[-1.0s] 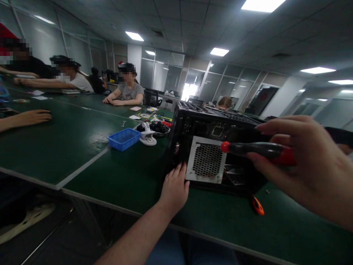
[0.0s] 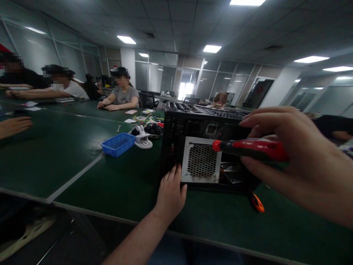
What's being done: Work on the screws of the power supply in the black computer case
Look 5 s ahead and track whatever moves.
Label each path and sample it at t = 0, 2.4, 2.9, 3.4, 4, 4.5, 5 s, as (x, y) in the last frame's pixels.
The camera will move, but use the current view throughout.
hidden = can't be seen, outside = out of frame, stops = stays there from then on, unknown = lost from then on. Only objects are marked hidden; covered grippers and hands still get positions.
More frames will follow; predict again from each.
red and black screwdriver: (243, 148) hidden (252, 154) (249, 154) (244, 153) (243, 157) (239, 164)

